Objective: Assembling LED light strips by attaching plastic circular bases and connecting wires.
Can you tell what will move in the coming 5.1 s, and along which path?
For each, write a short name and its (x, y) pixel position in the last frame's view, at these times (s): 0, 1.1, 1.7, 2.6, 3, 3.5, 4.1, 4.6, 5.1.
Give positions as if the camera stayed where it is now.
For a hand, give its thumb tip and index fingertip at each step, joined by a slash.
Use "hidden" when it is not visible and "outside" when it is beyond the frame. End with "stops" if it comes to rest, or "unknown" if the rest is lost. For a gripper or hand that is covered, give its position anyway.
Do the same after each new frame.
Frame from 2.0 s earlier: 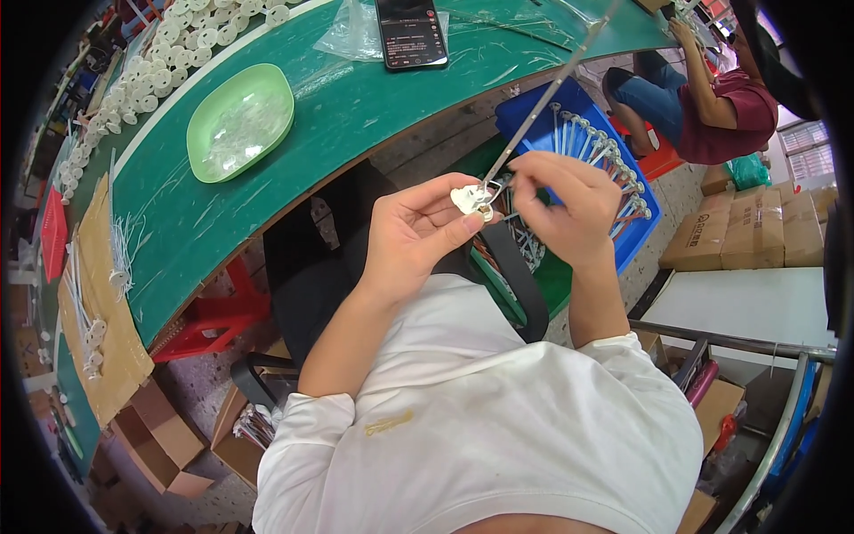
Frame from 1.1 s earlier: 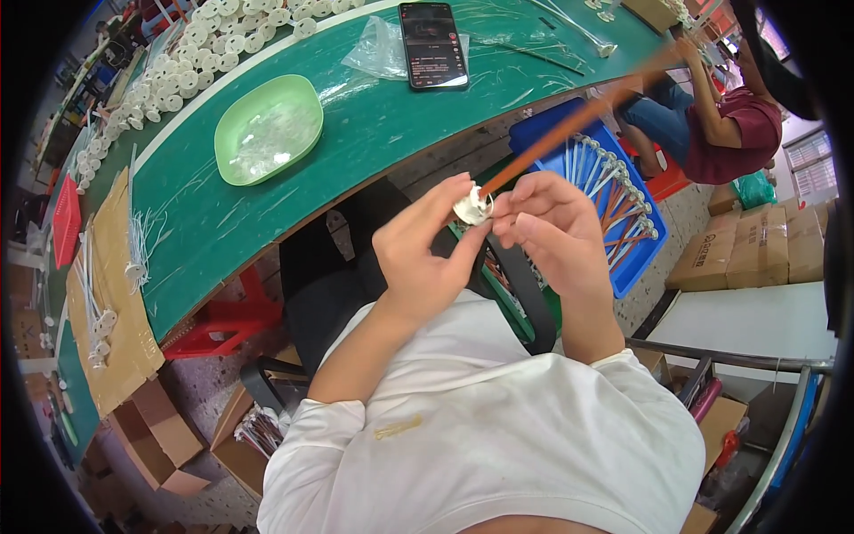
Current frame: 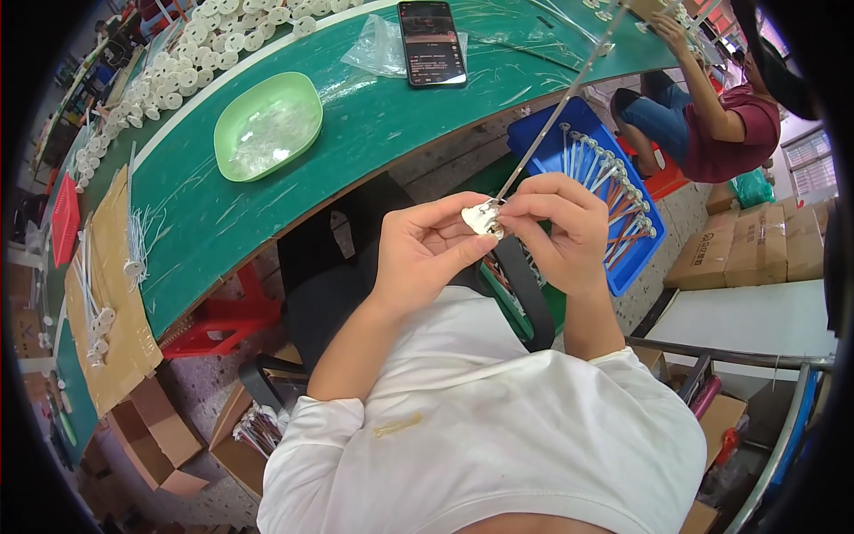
LED strip with round white base: (547, 127) (359, 83) (128, 47) (148, 124) (155, 153) (160, 142) (157, 138) (150, 140) (157, 140)
left hand: (492, 240)/(492, 192) (349, 193)/(367, 131) (161, 94)/(174, 66) (192, 122)/(192, 95) (197, 112)/(207, 98) (228, 130)/(227, 108) (219, 122)/(219, 105) (214, 122)/(214, 106) (210, 124)/(208, 103)
right hand: (514, 216)/(514, 203) (543, 179)/(548, 183) (287, 152)/(281, 148) (244, 107)/(239, 109) (249, 99)/(244, 95) (243, 110)/(240, 107) (246, 86)/(238, 106) (240, 94)/(243, 99) (240, 106)/(234, 106)

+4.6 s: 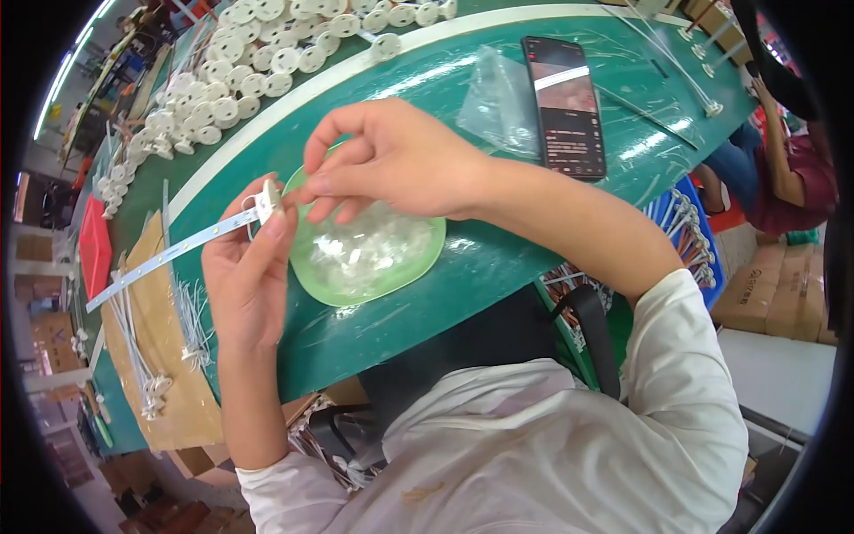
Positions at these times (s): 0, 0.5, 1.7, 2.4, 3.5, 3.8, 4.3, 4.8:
LED strip with round white base: (187, 246) (199, 250) (196, 248) (192, 250) (198, 247) (200, 245) stops
right hand: (317, 182)/(319, 181) (322, 209)/(311, 206) (325, 213)/(358, 193) (367, 169)/(352, 143) (331, 195)/(328, 186) (332, 195)/(326, 183) (330, 200)/(319, 191) (337, 194)/(311, 176)

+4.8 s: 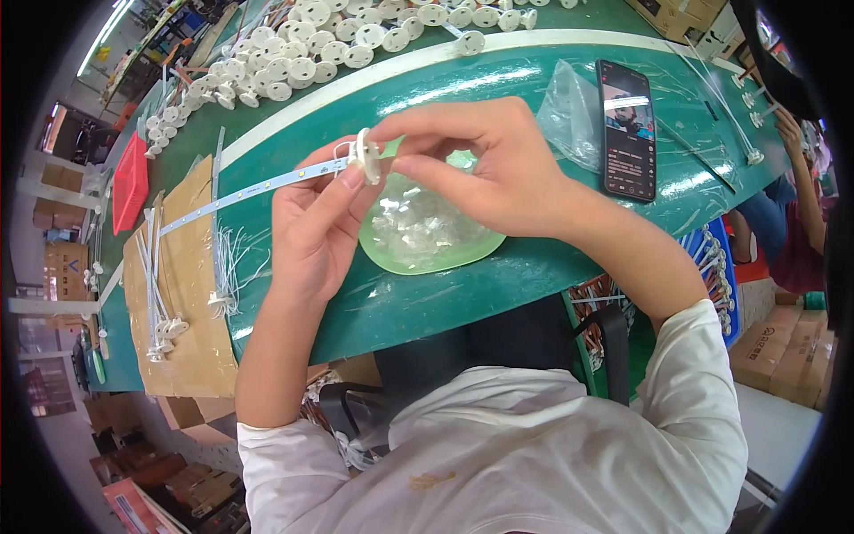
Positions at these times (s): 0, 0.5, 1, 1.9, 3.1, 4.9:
LED strip with round white base: (267, 186) (267, 185) (269, 184) (252, 190) (264, 195) (146, 284)
left hand: (346, 171)/(360, 136) (331, 172)/(345, 138) (336, 175)/(347, 134) (374, 190)/(350, 139) (366, 211)/(337, 134) (160, 324)/(143, 313)
right hand: (413, 163)/(391, 141) (402, 159)/(388, 143) (397, 168)/(389, 157) (400, 178)/(389, 168) (394, 194)/(385, 182) (413, 160)/(423, 155)

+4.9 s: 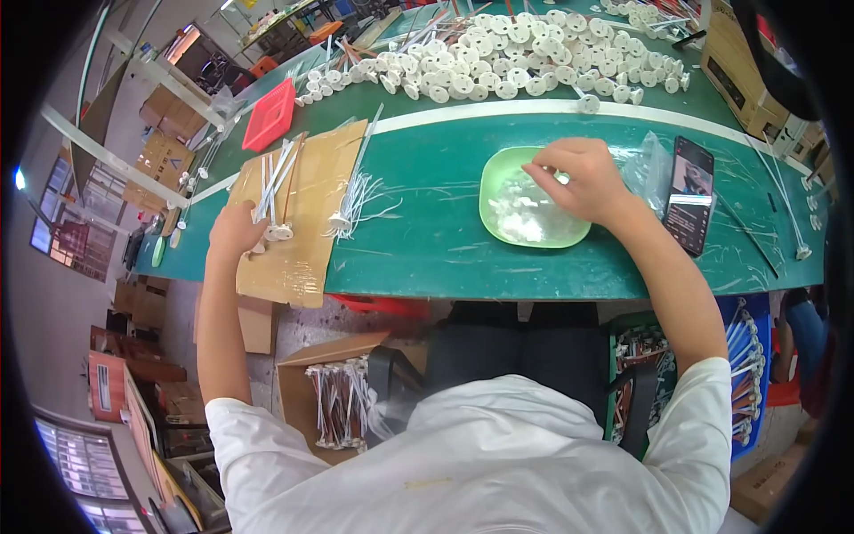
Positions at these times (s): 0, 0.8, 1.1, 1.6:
LED strip with round white base: (358, 167) (358, 169) (352, 140) (294, 175)
left hand: (268, 221)/(255, 207) (355, 201)/(339, 214) (352, 175)/(341, 196) (303, 205)/(293, 210)

